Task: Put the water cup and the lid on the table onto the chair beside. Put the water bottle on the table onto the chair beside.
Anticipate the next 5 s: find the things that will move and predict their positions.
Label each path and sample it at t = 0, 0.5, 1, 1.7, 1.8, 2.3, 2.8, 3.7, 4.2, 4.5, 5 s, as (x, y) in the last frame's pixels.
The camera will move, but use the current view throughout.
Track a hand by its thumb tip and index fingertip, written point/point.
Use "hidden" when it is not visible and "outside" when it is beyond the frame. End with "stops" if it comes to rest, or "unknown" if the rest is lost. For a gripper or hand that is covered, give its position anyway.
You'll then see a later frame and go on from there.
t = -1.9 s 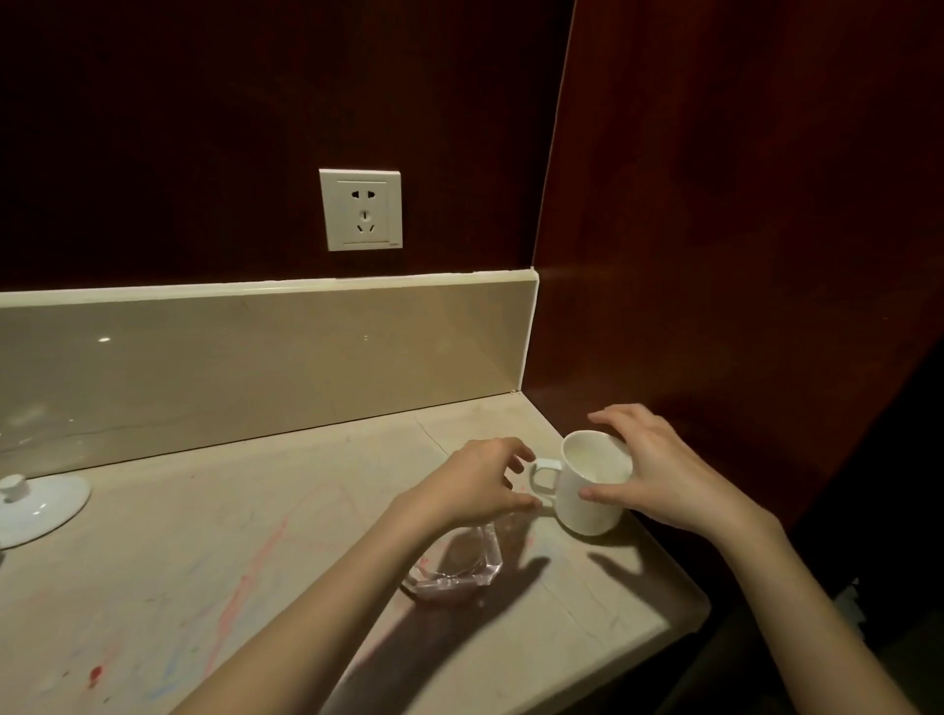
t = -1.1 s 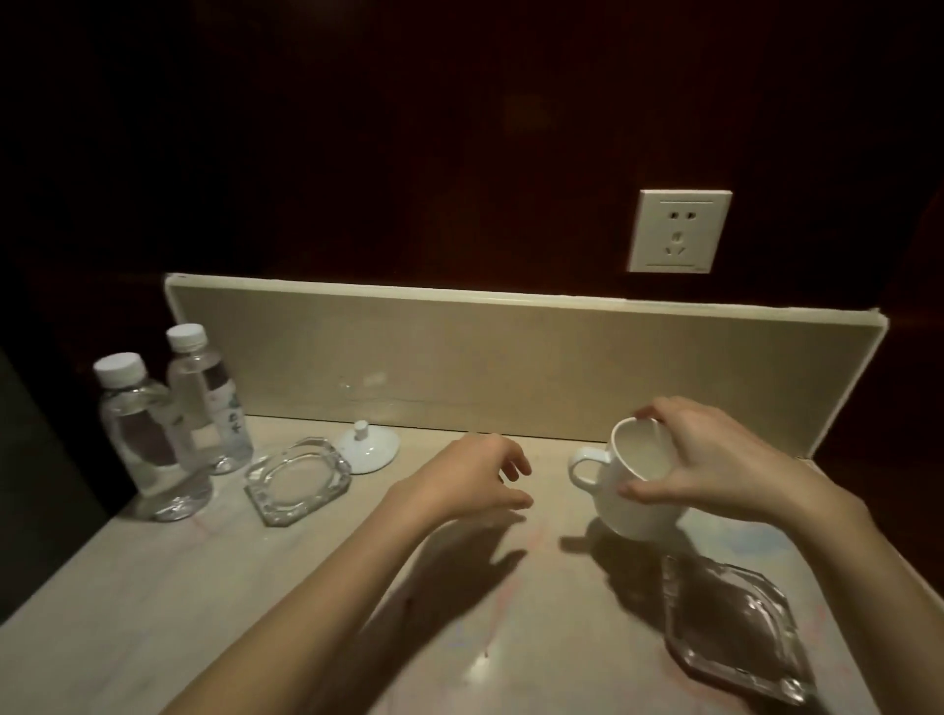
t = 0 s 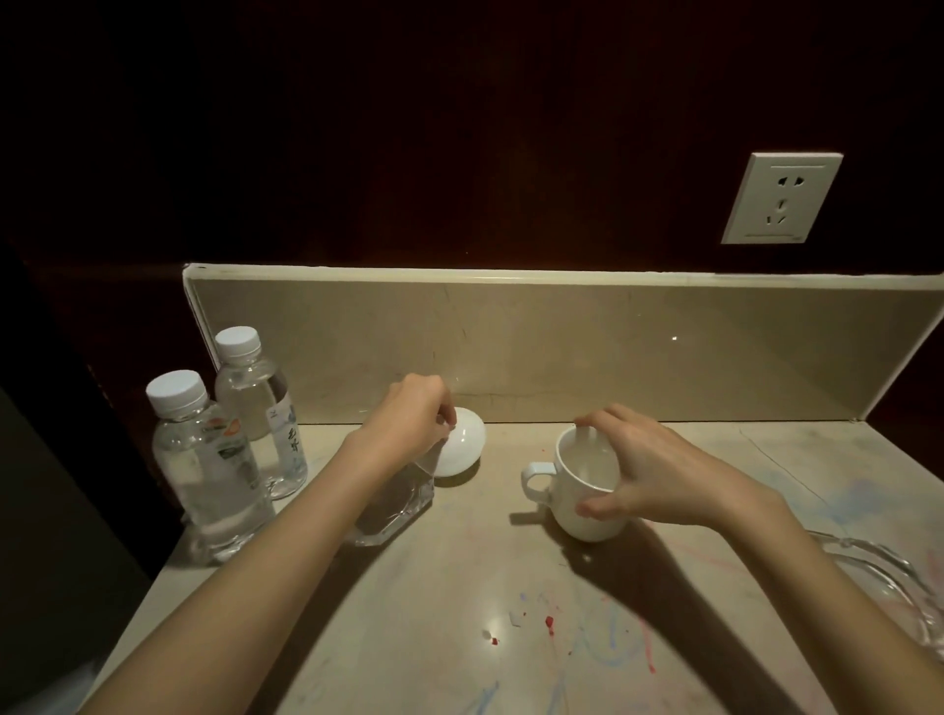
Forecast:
white ceramic mug: (586, 484) (560, 554) outside hidden hidden outside outside outside stops
white round cup lid: (454, 442) (414, 524) outside hidden hidden outside outside outside stops
left hand: (444, 423)/(454, 421) (416, 500)/(426, 482) outside unknown
right hand: (571, 502)/(569, 417) (538, 602)/(525, 461) outside unknown

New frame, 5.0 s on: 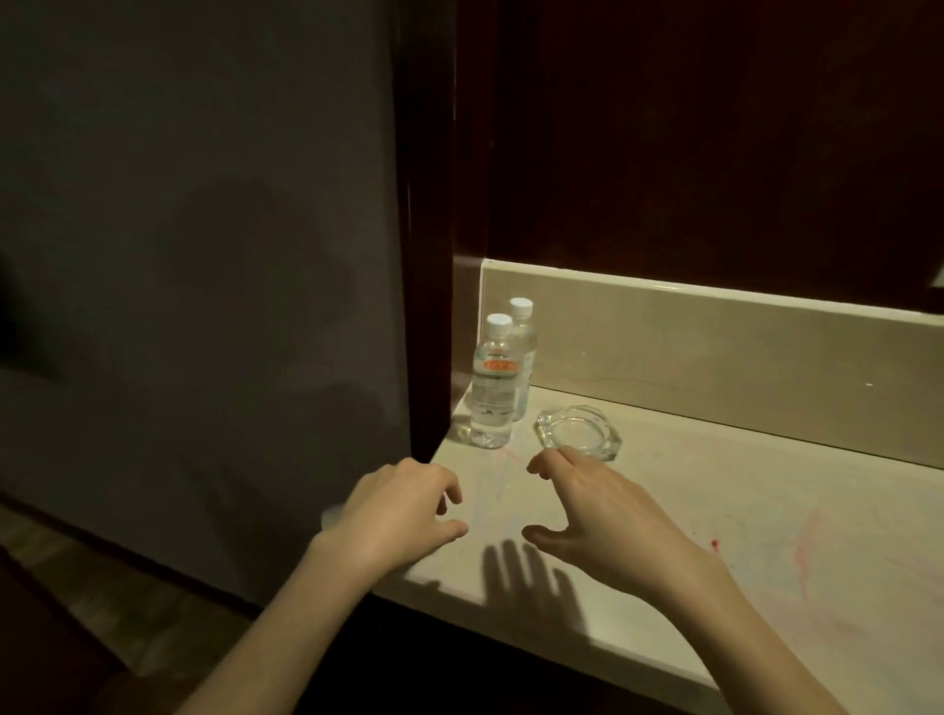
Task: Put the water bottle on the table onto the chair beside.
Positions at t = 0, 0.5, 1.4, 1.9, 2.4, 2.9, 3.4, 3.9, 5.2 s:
clear water bottle with white cap: (494, 383) (494, 383) (493, 383) (486, 387) (433, 405) (277, 573) outside outside outside
clear water bottle with white cap: (521, 360) (521, 360) (526, 350) (539, 353) (519, 385) (374, 573) outside outside outside
left hand: (474, 520)/(467, 490) (490, 434)/(459, 413) (514, 419)/(481, 386) (506, 421)/(476, 385) (454, 457)/(424, 415) (312, 636)/(270, 576) outside outside outside
right hand: (512, 514)/(519, 448) (561, 440)/(566, 406) (500, 380)/(504, 346) (516, 378)/(530, 347) (496, 421)/(515, 378) (362, 599)/(382, 520) outside/(61, 658) outside outside

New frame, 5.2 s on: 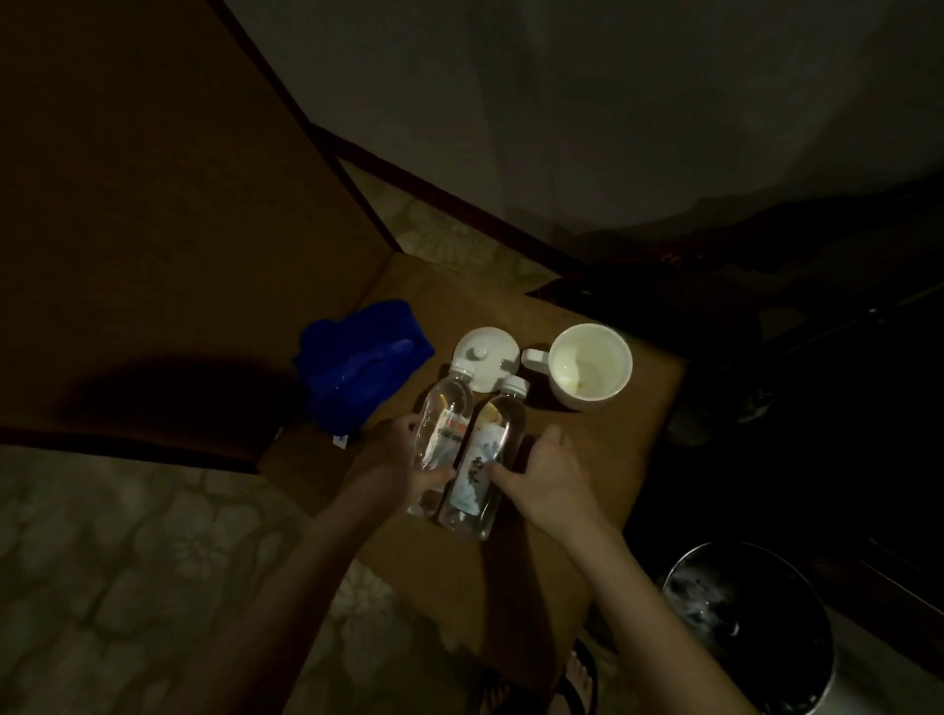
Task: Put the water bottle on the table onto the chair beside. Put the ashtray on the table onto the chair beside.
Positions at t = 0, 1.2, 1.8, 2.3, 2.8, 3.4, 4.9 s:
clear water bottle with white cap: (440, 438) (400, 455) stops
clear water bottle with white cap: (485, 457) (457, 457) stops

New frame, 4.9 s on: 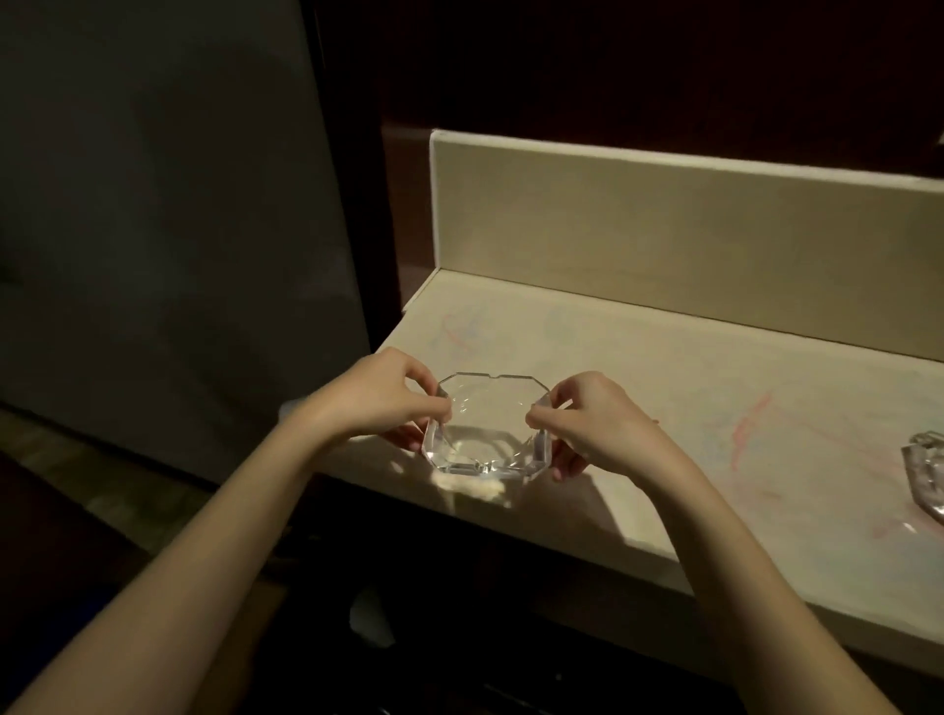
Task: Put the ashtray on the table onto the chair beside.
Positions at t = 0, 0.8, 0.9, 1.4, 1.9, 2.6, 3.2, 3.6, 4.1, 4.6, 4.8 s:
clear glass ashtray: (488, 426) (166, 600) (115, 611) (141, 663) (188, 678) (177, 671) stops
clear glass ashtray: (928, 475) (928, 475) (928, 475) (928, 475) (928, 475) (928, 475) (928, 475) (928, 475) (928, 475) (928, 475) outside
left hand: (441, 419)/(435, 419) (118, 588)/(121, 583) (86, 593)/(91, 582) (124, 650)/(123, 649) (168, 666)/(165, 669) (25, 606)/(47, 580) outside/(49, 477) (364, 602)/(395, 549) (829, 590)/(823, 534) outside outside/(902, 455)
right hand: (534, 426)/(537, 450) (198, 590)/(206, 607) (157, 600)/(160, 613) (158, 651)/(164, 659) (204, 667)/(211, 666) (48, 610)/(83, 578) (11, 544)/(63, 501) (412, 654)/(448, 583) (940, 673)/(917, 616) outside outside

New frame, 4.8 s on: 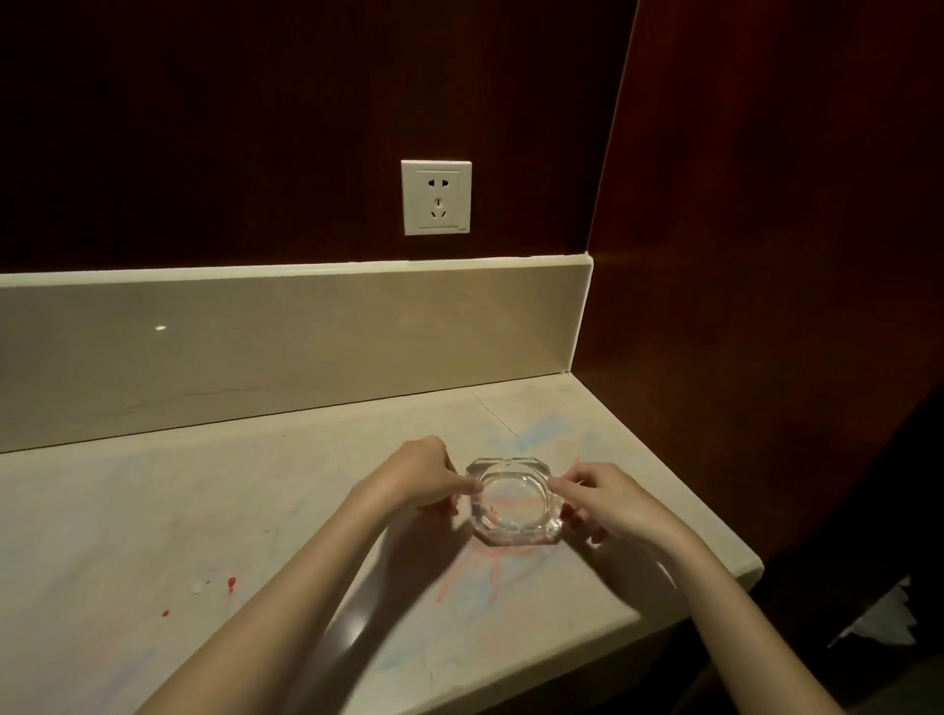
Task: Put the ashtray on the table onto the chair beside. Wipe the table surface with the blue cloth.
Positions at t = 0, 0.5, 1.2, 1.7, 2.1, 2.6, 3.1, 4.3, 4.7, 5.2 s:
clear glass ashtray: (515, 500) (510, 493) (421, 464) (175, 672) outside hidden hidden outside outside outside
left hand: (483, 485)/(458, 498) (476, 476)/(462, 480) (377, 459)/(369, 460) (77, 709)/(75, 699) outside unknown
right hand: (546, 477)/(556, 496) (539, 476)/(553, 491) (447, 453)/(454, 475) (200, 650)/(225, 685) outside unknown

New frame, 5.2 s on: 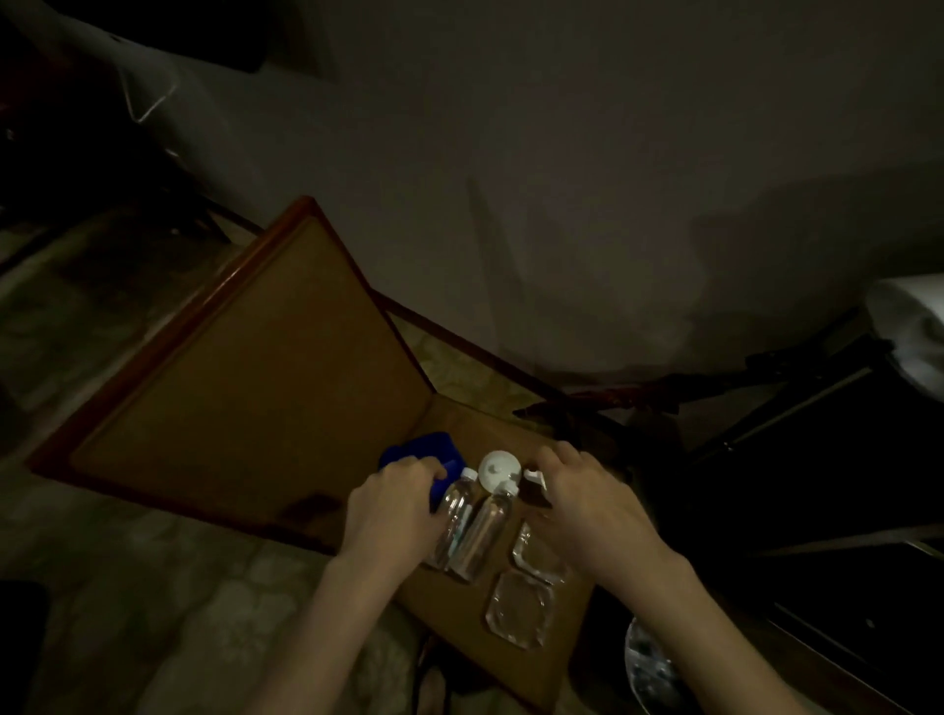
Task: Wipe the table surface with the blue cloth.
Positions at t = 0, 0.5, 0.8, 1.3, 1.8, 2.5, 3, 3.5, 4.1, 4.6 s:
blue cloth: (425, 458) (425, 458) (425, 458) (417, 467) (419, 462) (428, 321) (512, 190) hidden hidden hidden
left hand: (448, 490)/(444, 456) (386, 469)/(386, 439) (401, 477)/(397, 445) (421, 493)/(408, 450) (419, 483)/(408, 449) (414, 344)/(421, 274) (488, 232)/(558, 73) unknown
right hand: (508, 492)/(514, 447) (425, 455)/(430, 422) (441, 469)/(435, 439) (438, 478)/(424, 443) (431, 460)/(419, 437) (459, 326)/(440, 281) (560, 221)/(585, 76) unknown

